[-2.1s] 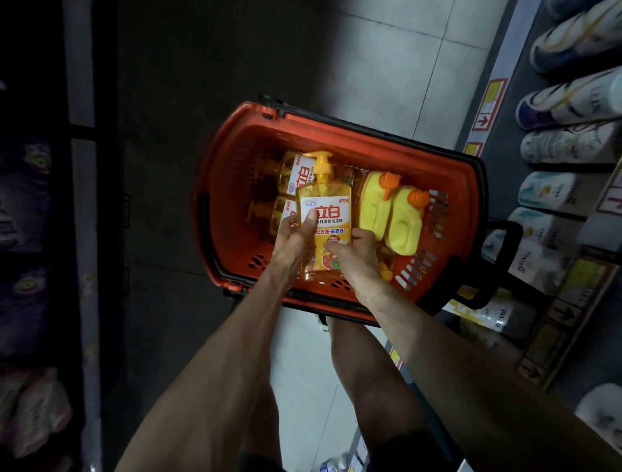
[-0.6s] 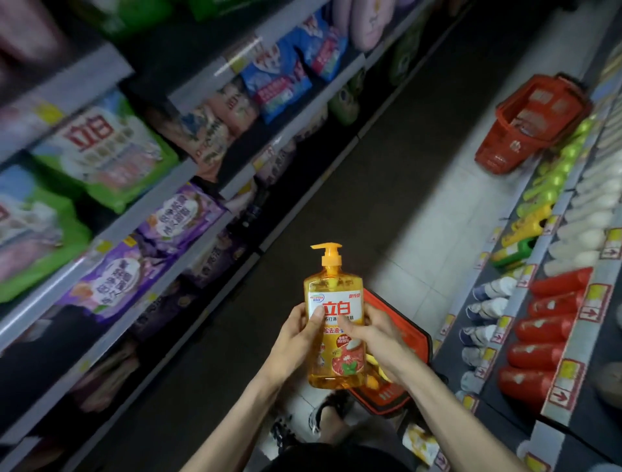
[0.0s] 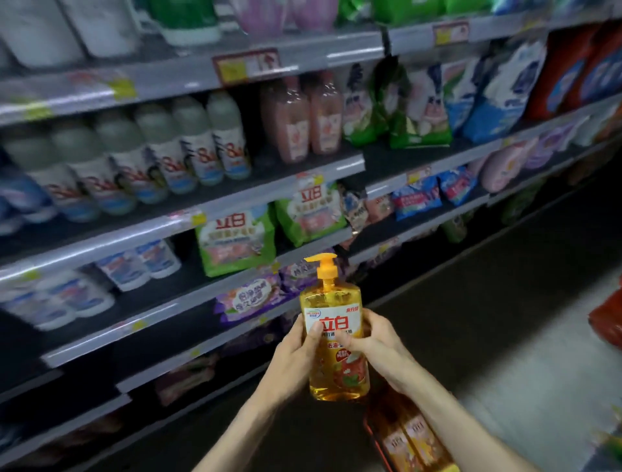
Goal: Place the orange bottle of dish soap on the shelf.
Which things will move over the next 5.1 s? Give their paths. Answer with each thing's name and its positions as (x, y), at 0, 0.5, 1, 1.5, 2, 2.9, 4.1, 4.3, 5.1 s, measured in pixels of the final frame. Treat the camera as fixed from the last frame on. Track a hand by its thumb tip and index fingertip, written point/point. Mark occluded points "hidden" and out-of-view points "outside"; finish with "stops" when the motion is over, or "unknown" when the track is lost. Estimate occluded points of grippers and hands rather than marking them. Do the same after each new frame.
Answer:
orange dish soap pump bottle: (334, 336) (226, 298) (89, 393) outside hidden hidden hidden hidden hidden
left hand: (322, 322)/(323, 309) (209, 295)/(217, 281) (66, 396)/(72, 370) outside unknown
right hand: (332, 334)/(341, 313) (230, 304)/(230, 275) (113, 391)/(93, 355) outside outside unknown

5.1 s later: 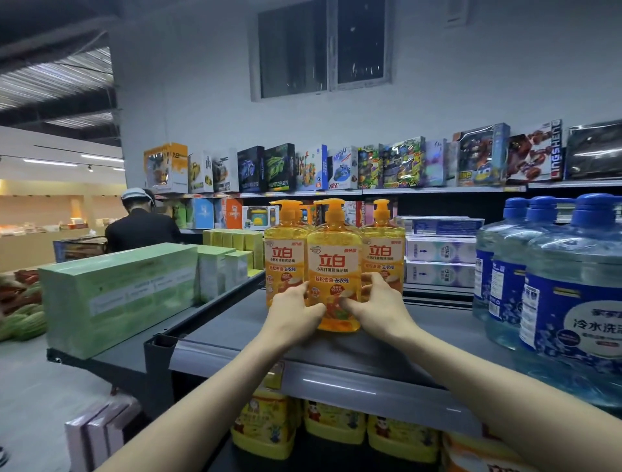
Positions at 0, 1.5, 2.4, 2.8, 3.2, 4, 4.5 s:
left hand: (319, 301)/(317, 283) (362, 327)/(353, 333) unknown
right hand: (335, 295)/(354, 275) (398, 340)/(408, 324) unknown

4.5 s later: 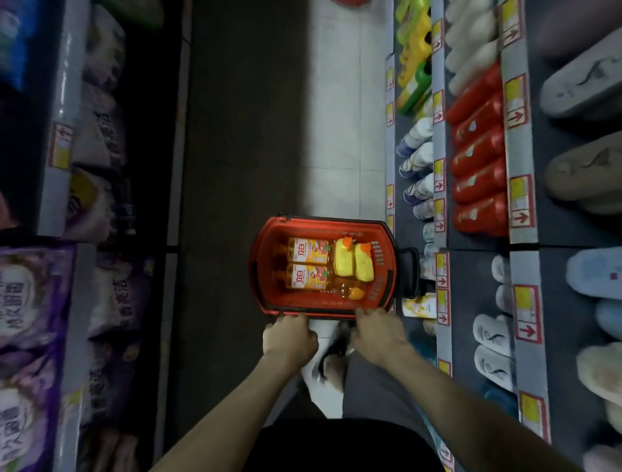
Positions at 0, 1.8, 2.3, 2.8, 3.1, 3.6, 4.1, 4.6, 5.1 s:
orange dish soap pump bottle: (348, 290) (353, 288) (352, 284) (334, 286) (309, 271) (320, 201) (11, 130) hidden hidden
left hand: (309, 331)/(305, 328) (351, 297)/(350, 296) (351, 295)/(349, 294) (324, 301)/(334, 297) (295, 301)/(297, 237) (365, 267)/(348, 144) unknown
right hand: (355, 328)/(360, 314) (361, 305)/(361, 292) (358, 305)/(358, 289) (347, 301)/(349, 281) (334, 297)/(338, 260) unknown

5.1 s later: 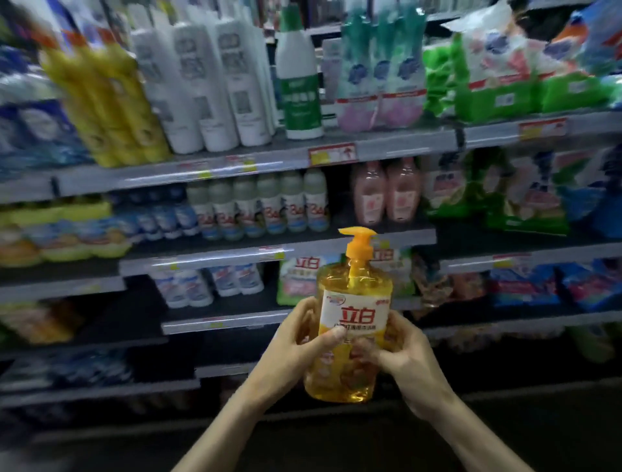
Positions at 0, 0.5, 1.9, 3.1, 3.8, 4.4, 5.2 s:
orange dish soap pump bottle: (348, 326) outside outside outside outside outside outside
left hand: (345, 325)/(338, 299) (54, 324)/(67, 300) outside outside outside outside outside
right hand: (352, 341)/(359, 314) (77, 332)/(105, 295) outside outside outside outside outside

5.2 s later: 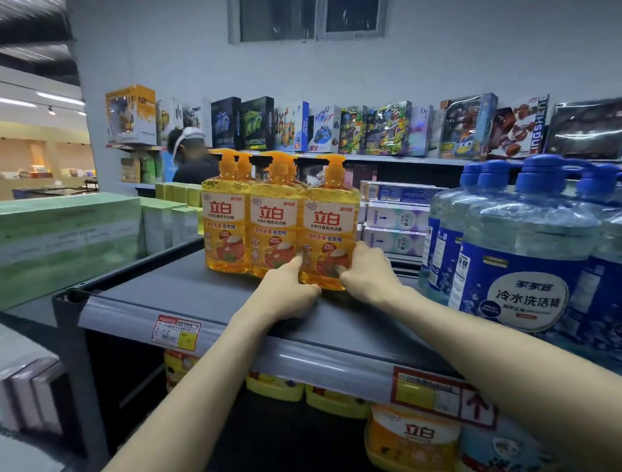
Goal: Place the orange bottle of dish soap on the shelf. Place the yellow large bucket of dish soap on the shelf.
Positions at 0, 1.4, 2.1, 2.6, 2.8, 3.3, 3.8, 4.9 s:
orange dish soap pump bottle: (329, 232) outside hidden hidden hidden hidden hidden hidden
left hand: (318, 283)/(305, 247) outside unknown
right hand: (335, 266)/(351, 253) outside unknown

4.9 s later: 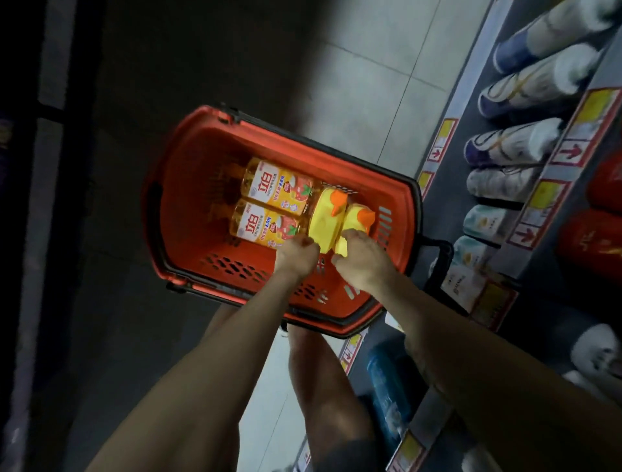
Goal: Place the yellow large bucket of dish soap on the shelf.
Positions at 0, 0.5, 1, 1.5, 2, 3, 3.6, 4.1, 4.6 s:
large yellow dish soap jug: (327, 219) (326, 217) (328, 226) (323, 243) (260, 395) hidden hidden hidden hidden
left hand: (314, 246)/(316, 246) (315, 257)/(321, 244) (314, 267)/(319, 255) (297, 326)/(313, 301) unknown
right hand: (333, 254)/(343, 238) (324, 221)/(318, 229) (332, 223)/(318, 234) (326, 256)/(317, 271) unknown

